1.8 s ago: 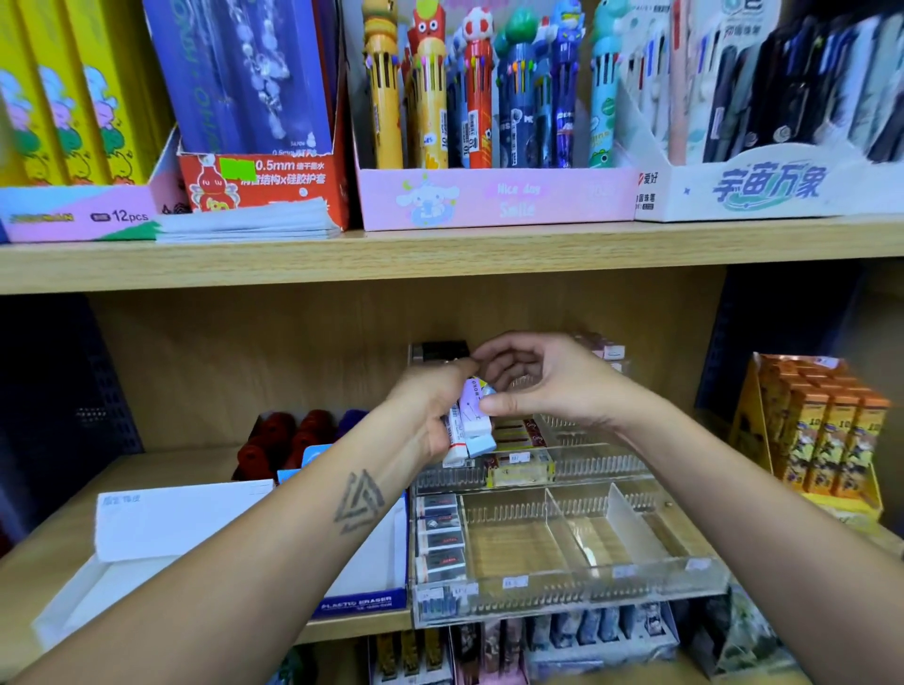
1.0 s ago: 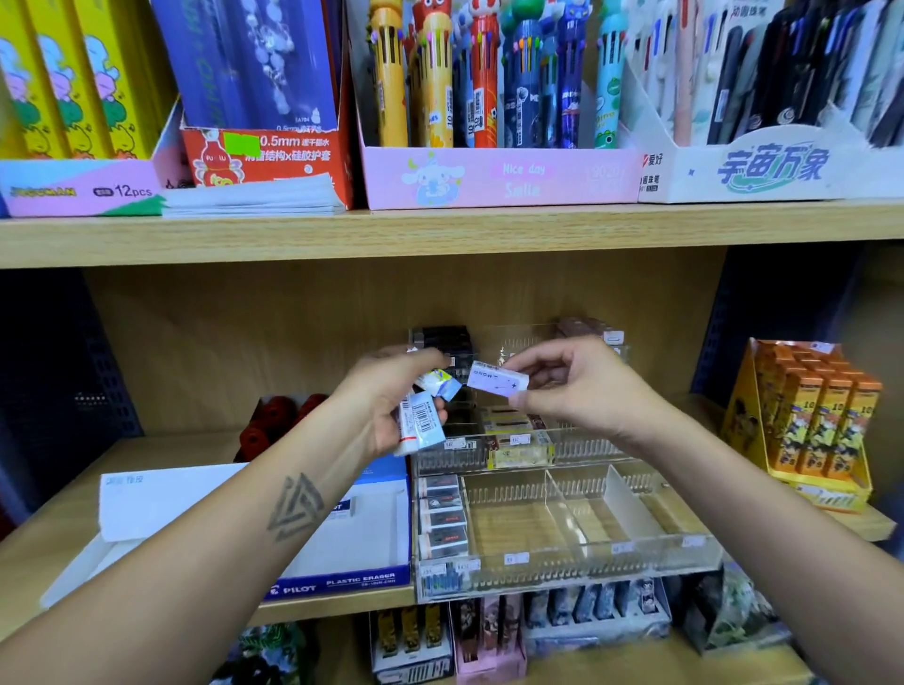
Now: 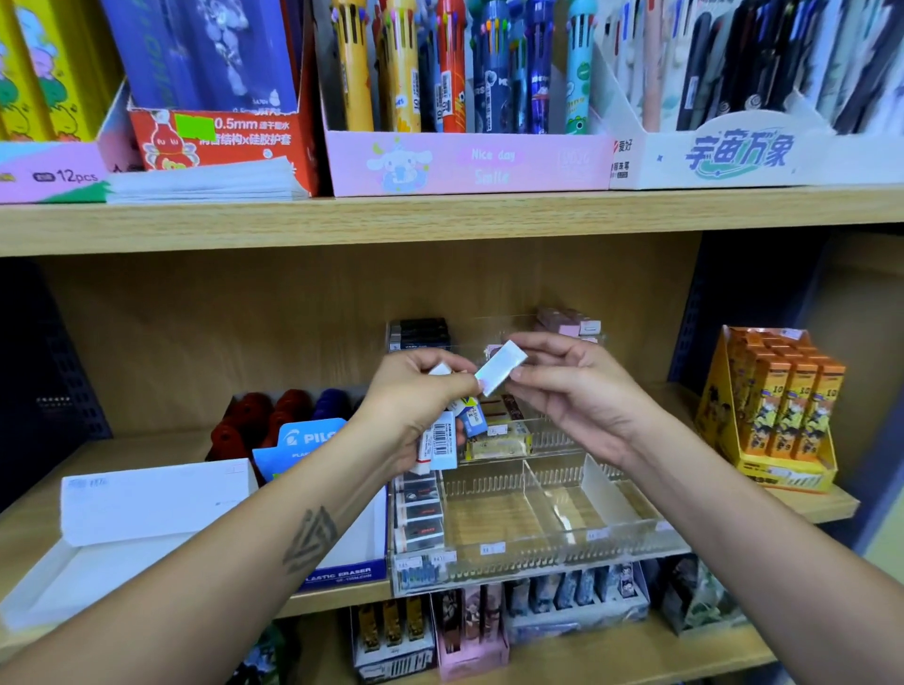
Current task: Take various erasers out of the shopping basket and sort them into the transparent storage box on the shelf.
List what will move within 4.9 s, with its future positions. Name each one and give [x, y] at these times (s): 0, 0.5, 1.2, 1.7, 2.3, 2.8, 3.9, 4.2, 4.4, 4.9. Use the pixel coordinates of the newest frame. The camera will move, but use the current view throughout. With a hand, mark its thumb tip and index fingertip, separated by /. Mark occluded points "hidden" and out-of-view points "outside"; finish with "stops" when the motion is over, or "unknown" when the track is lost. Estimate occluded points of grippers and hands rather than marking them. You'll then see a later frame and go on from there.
purple eraser: [499, 367] [633, 445] [620, 483] stops
blue-sleeved eraser: [473, 418] [571, 449] [567, 461] [560, 455] [530, 422] [516, 418] [578, 399] [572, 408] [567, 409] [582, 405]
small white, yellow and blue eraser: [458, 405] [555, 428] [549, 441] [541, 435] [488, 427] [460, 434] [499, 376] [517, 379] [513, 378] [502, 376]
light blue eraser with barcode: [442, 439] [540, 463] [532, 476] [525, 473] [471, 465] [442, 472] [484, 411] [503, 410] [498, 410] [489, 407]
navy and white Pilot eraser: [424, 448] [518, 467] [509, 480] [504, 477] [450, 470] [420, 477] [466, 418] [484, 416] [481, 416] [470, 411]
left hand: [486, 389]/[479, 381] [584, 425]/[578, 414] [579, 440]/[563, 428] [567, 429]/[557, 428] [513, 418]/[504, 420] [487, 419]/[487, 422] [522, 357]/[511, 367] [539, 362]/[525, 369] [537, 361]/[522, 373] [508, 368]/[513, 379]
right hand: [517, 384]/[509, 348] [647, 453]/[631, 429] [639, 484]/[629, 486] [582, 456]/[564, 419] [536, 460]/[531, 415] [537, 424]/[516, 418] [601, 396]/[593, 389] [595, 394]/[586, 389] [587, 400]/[578, 393] [574, 369]/[561, 371]

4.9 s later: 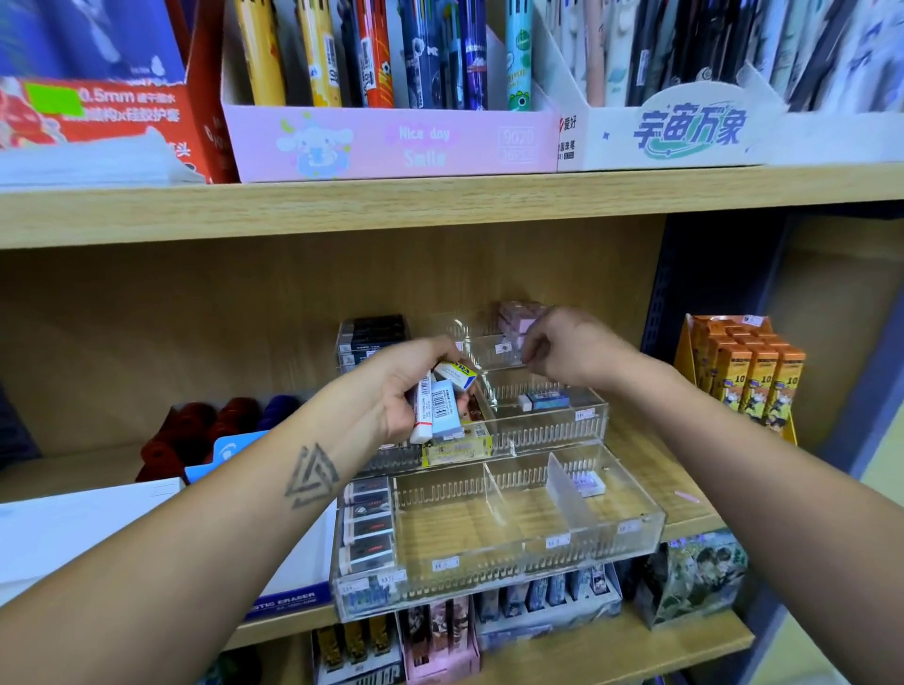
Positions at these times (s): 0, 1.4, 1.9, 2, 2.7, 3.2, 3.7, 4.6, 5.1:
small white, yellow and blue eraser: [456, 374] [501, 406] hidden hidden hidden [506, 406] stops
light blue eraser with barcode: [444, 408] [431, 410] [438, 430] [433, 435] [413, 450] [369, 366] [364, 375] [399, 378] [421, 367]
grey eraser: hidden hidden [465, 395] [462, 401] [471, 394] [471, 311] hidden hidden hidden
navy and white Pilot eraser: [422, 412] [411, 419] [415, 433] [410, 439] [391, 455] [350, 377] [346, 387] [391, 406] [408, 385]
left hand: [463, 365]/[467, 376] [455, 375]/[455, 374] [459, 399]/[482, 404] [459, 405]/[479, 407] [454, 416]/[453, 392] [395, 334]/[396, 332] [387, 339]/[390, 341] [389, 345]/[399, 341] [421, 356]/[420, 349]
right hand: [534, 364]/[521, 366] [517, 400]/[512, 397] [491, 401]/[459, 367] [480, 414]/[456, 374] [490, 421]/[486, 384] [476, 312]/[477, 312] [441, 339]/[447, 334] [398, 416]/[413, 377] [418, 397]/[427, 371]

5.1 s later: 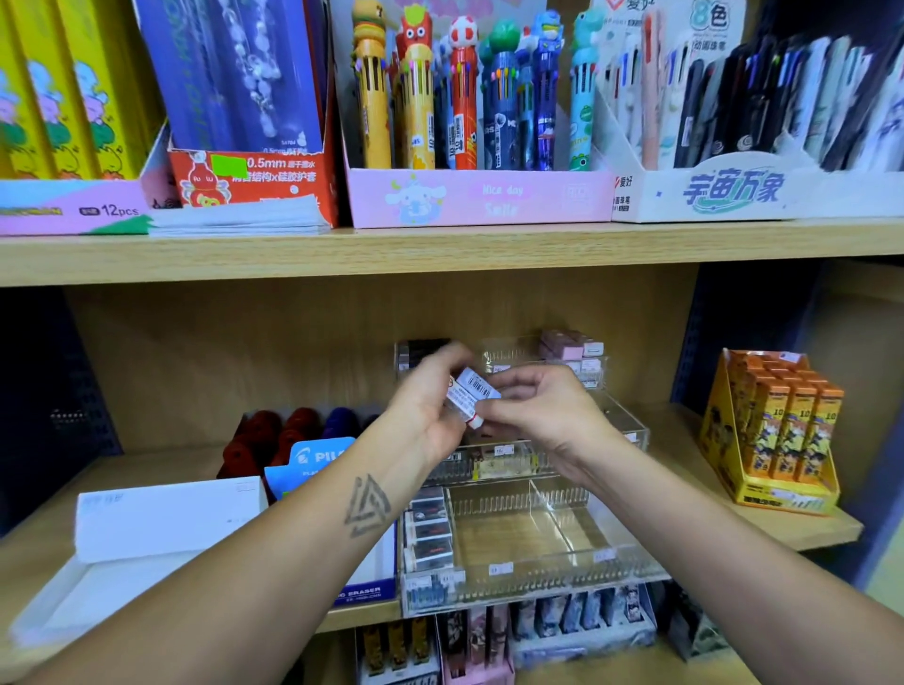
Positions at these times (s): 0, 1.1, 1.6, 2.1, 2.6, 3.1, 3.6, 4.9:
light blue eraser with barcode: [477, 388] [508, 376] hidden hidden hidden hidden hidden hidden
navy and white Pilot eraser: [465, 404] [454, 416] [422, 398] [424, 397] [435, 400] [472, 404] [487, 415] [307, 532]
white eraser: hidden hidden hidden hidden hidden [441, 414] [437, 438] [238, 522]
left hand: [477, 378]/[477, 372] [480, 381]/[478, 376] [439, 355]/[452, 360] [441, 359]/[451, 362] [436, 356]/[445, 355] [439, 362]/[453, 374] [479, 425]/[475, 412] [250, 530]/[251, 511]
right hand: [476, 415]/[482, 392] [521, 391]/[518, 372] [478, 361]/[490, 353] [488, 361]/[489, 353] [476, 372]/[466, 370] [470, 431]/[464, 399] [499, 441]/[508, 396] [321, 532]/[308, 527]

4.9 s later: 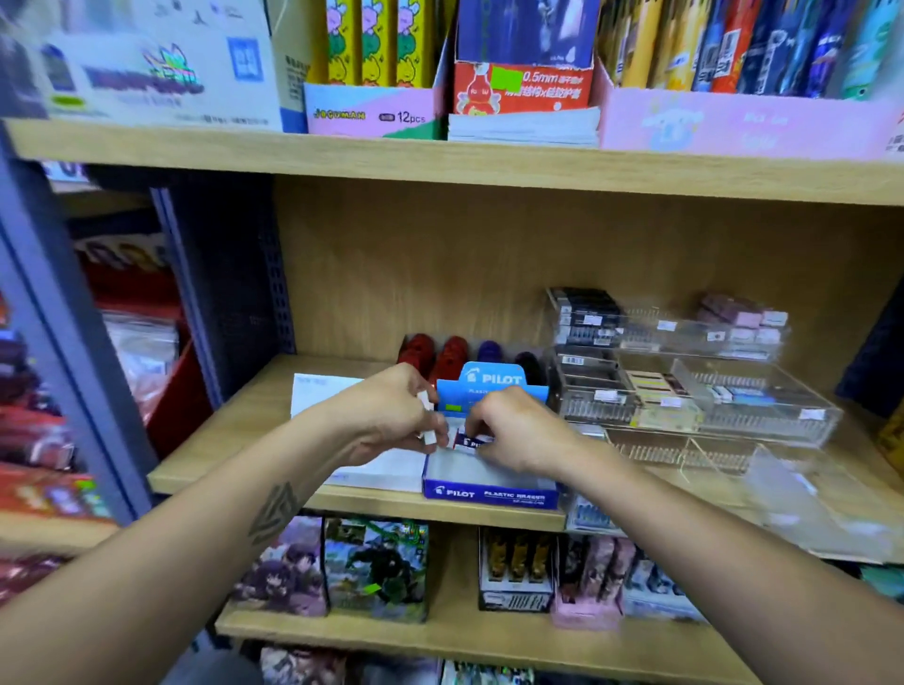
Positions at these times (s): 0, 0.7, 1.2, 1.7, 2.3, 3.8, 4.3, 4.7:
white eraser: [427, 418] [423, 413] [505, 396] [496, 404] [310, 431] hidden hidden hidden
left hand: [435, 427]/[439, 411] [431, 418]/[445, 399] [484, 383]/[488, 392] [428, 403]/[438, 394] [268, 445]/[282, 428] outside outside outside
right hand: [484, 445]/[470, 438] [467, 418]/[446, 397] [517, 420]/[507, 393] [492, 417]/[492, 398] [322, 434]/[329, 426] outside outside outside

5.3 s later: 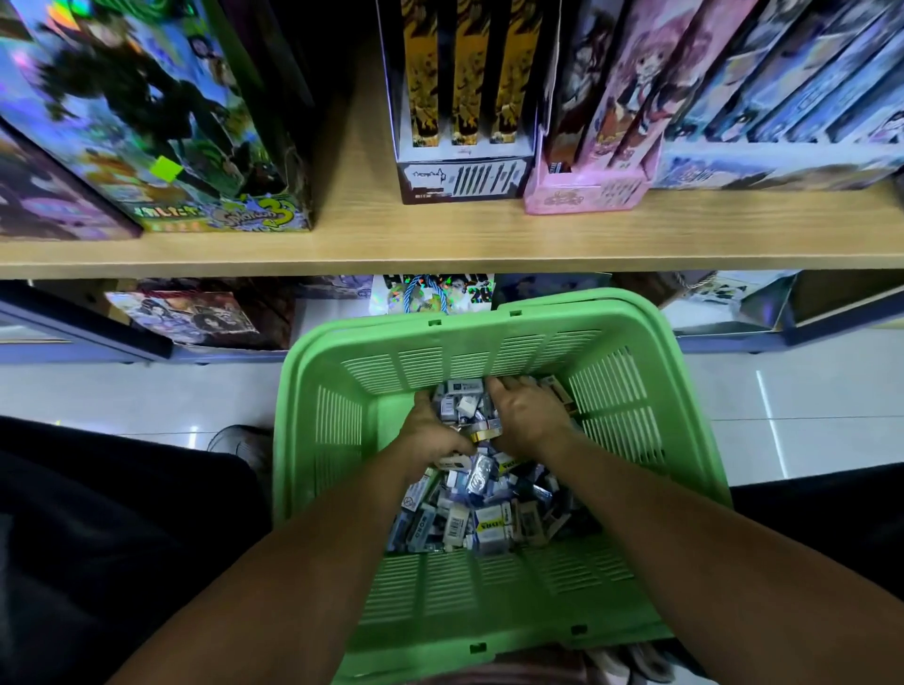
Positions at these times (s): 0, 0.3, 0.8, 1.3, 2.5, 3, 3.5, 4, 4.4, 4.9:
yellow and red eraser: hidden hidden [481, 428] [480, 428] [515, 344] [504, 360] [500, 361] [541, 295] hidden hidden
handful of blue and white erasers: [466, 410] [463, 409] [464, 408] [466, 399] [454, 410] [443, 409] [456, 421] [444, 358] hidden hidden
left hand: [475, 454]/[443, 407] [472, 449]/[458, 407] [493, 414]/[466, 394] [498, 410]/[483, 385] [474, 403]/[473, 394] [478, 391]/[467, 383] [499, 409]/[473, 375] [515, 335]/[502, 299] unknown
right hand: [480, 442]/[489, 379] [459, 442]/[480, 395] [465, 447]/[457, 416] [482, 438]/[473, 404] [520, 352]/[515, 318] [507, 367]/[500, 338] [493, 368]/[491, 343] [549, 350]/[520, 264] unknown

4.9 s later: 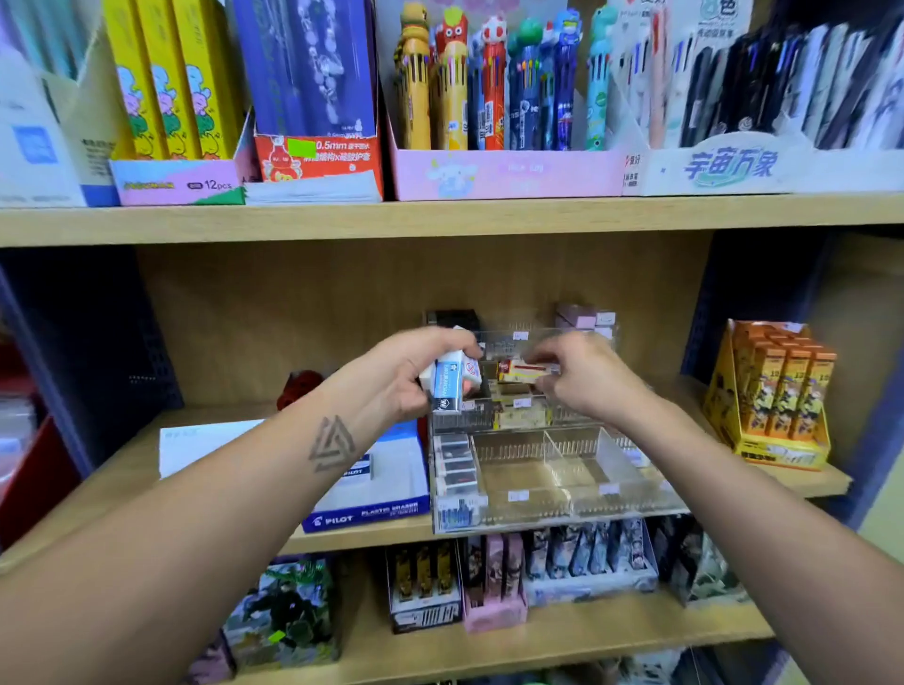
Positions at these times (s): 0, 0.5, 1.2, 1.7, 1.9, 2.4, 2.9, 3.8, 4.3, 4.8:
yellow and red eraser: [524, 371] [508, 370] [507, 364] [506, 368] [512, 370] [502, 375] hidden hidden [507, 374] [507, 374]
handful of blue and white erasers: [449, 376] [466, 373] [452, 366] [447, 377] [447, 377] [449, 378] [453, 369] [442, 370] [301, 433] [280, 491]
navy and white Pilot eraser: hidden hidden hidden hidden hidden hidden [467, 349] [478, 351] [366, 419] [336, 460]
left hand: [479, 361]/[469, 355] [499, 350]/[489, 354] [482, 337]/[474, 343] [479, 346]/[466, 349] [480, 347]/[465, 348] [484, 346]/[469, 347] [490, 329]/[492, 340] [478, 336]/[471, 341] [333, 411]/[333, 405] [302, 474]/[317, 454]
right hand: [540, 379]/[525, 358] [523, 371]/[517, 363] [526, 361]/[523, 354] [536, 367]/[521, 366] [539, 373]/[512, 363] [534, 371]/[519, 370] [467, 377]/[464, 328] [486, 366]/[484, 331] [384, 426]/[368, 415] [355, 478]/[342, 474]

